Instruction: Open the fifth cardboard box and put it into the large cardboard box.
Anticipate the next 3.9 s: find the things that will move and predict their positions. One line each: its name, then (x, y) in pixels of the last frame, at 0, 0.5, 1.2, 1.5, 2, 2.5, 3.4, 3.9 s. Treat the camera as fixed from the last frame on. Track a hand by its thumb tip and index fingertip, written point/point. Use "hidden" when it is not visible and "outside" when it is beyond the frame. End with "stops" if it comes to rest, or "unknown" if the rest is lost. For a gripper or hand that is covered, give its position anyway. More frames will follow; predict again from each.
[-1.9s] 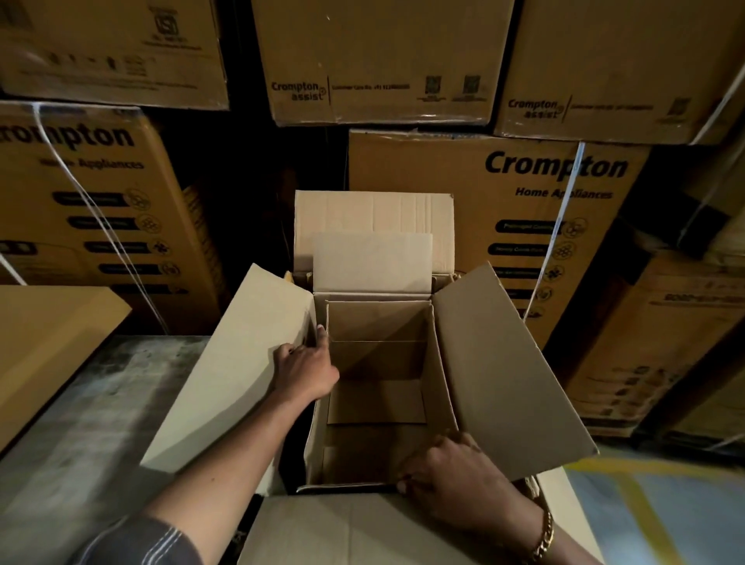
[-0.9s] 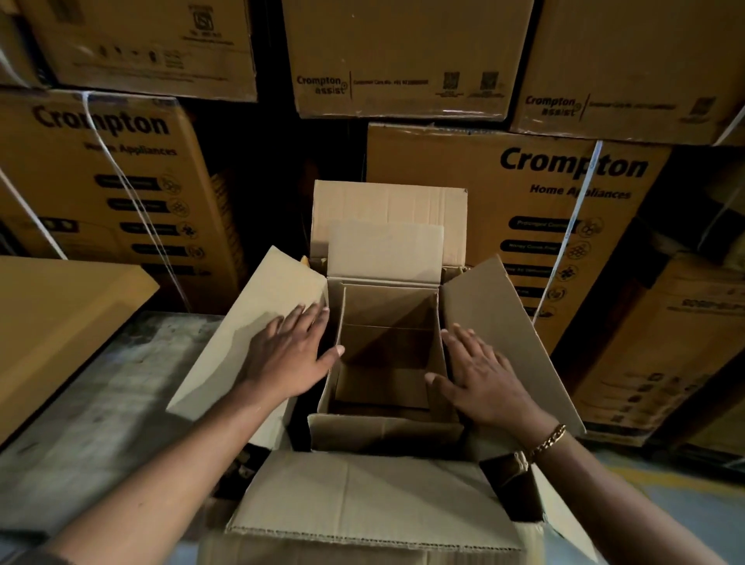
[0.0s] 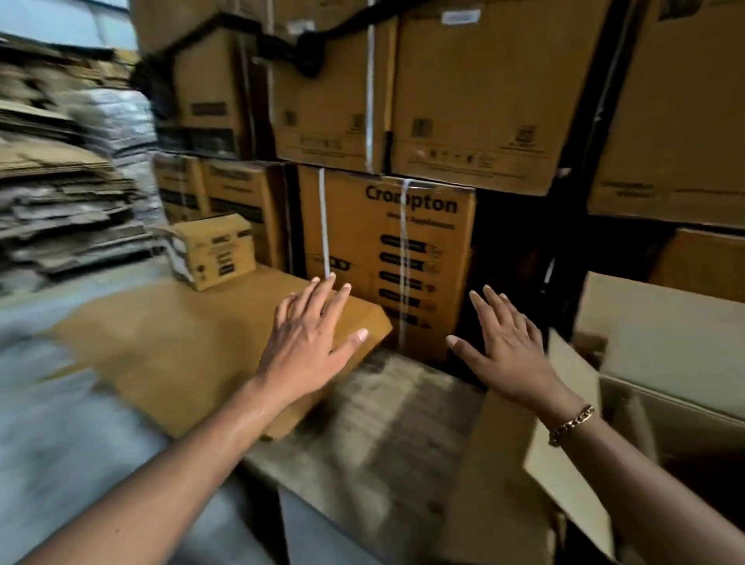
left hand: (362, 328)/(346, 286) (127, 313)/(110, 282) (50, 252)/(33, 240) (46, 244)/(39, 242) (101, 238)/(112, 240) (141, 225)/(148, 230) (182, 218)/(194, 237) (148, 219)/(173, 234)
right hand: (453, 335)/(472, 288) (229, 299)/(254, 266) (141, 250)/(163, 234) (125, 246)/(153, 237) (157, 241)/(180, 238) (179, 235)/(199, 237) (197, 229)/(208, 240) (165, 231)/(193, 235)

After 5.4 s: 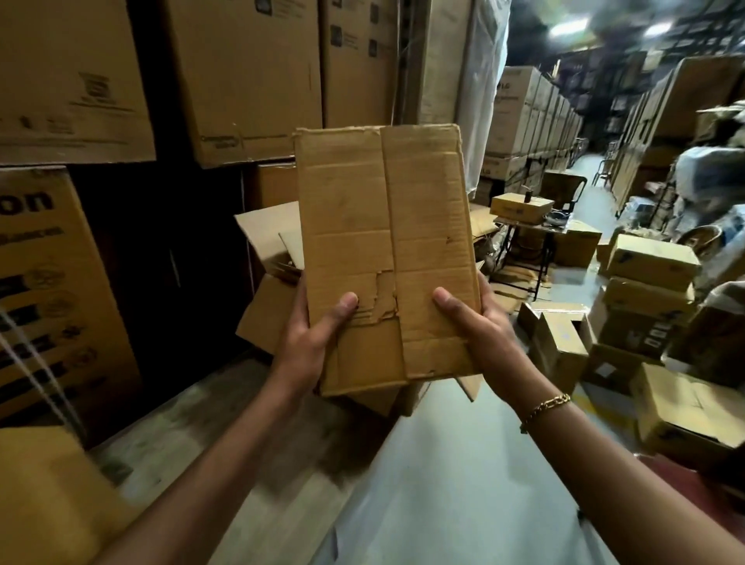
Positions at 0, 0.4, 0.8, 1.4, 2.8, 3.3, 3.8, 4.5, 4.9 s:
small yellow-brown printed box with white labels: (388, 259) (450, 181) (433, 161) (405, 202) (371, 287) (369, 293) (373, 283) (371, 285) (386, 286)
left hand: (354, 295)/(331, 266) (440, 205)/(417, 189) (429, 160)/(404, 164) (410, 172)/(405, 185) (389, 279)/(369, 278) (392, 288)/(371, 281) (399, 277)/(374, 264) (382, 283)/(363, 280) (434, 281)/(404, 295)
right hand: (440, 296)/(453, 259) (501, 204)/(501, 188) (469, 156)/(464, 156) (423, 165)/(421, 183) (401, 267)/(393, 265) (400, 277)/(390, 273) (404, 273)/(395, 266) (402, 267)/(397, 273) (441, 281)/(421, 283)

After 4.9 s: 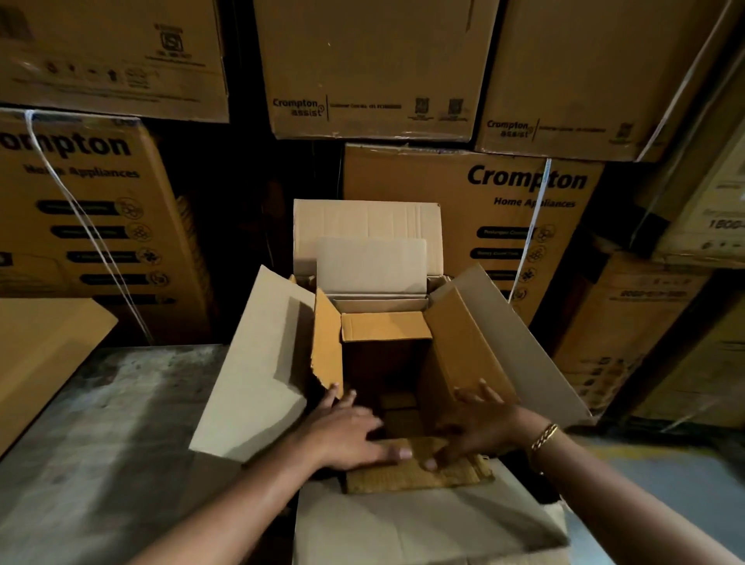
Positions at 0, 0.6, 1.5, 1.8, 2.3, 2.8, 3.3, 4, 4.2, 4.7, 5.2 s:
small yellow-brown printed box with white labels: (396, 384) (393, 388) (385, 357) (384, 365) (384, 368) (383, 367) (382, 367) (393, 352) (396, 368) (396, 372) (397, 381)
left hand: (408, 452)/(377, 425) (396, 454)/(352, 433) (361, 323)/(345, 275) (358, 326)/(349, 282) (365, 320)/(349, 285) (369, 332)/(362, 288) (367, 336)/(360, 289) (386, 409)/(380, 403) (380, 432)/(374, 440) (398, 420)/(384, 427) (406, 442)/(360, 394)
right hand: (434, 464)/(433, 428) (419, 460)/(432, 418) (390, 321)/(391, 284) (387, 331)/(391, 291) (384, 324)/(391, 290) (385, 328)/(391, 288) (383, 331)/(390, 289) (413, 408)/(415, 411) (403, 429)/(402, 438) (400, 418)/(409, 431) (413, 436)/(424, 391)

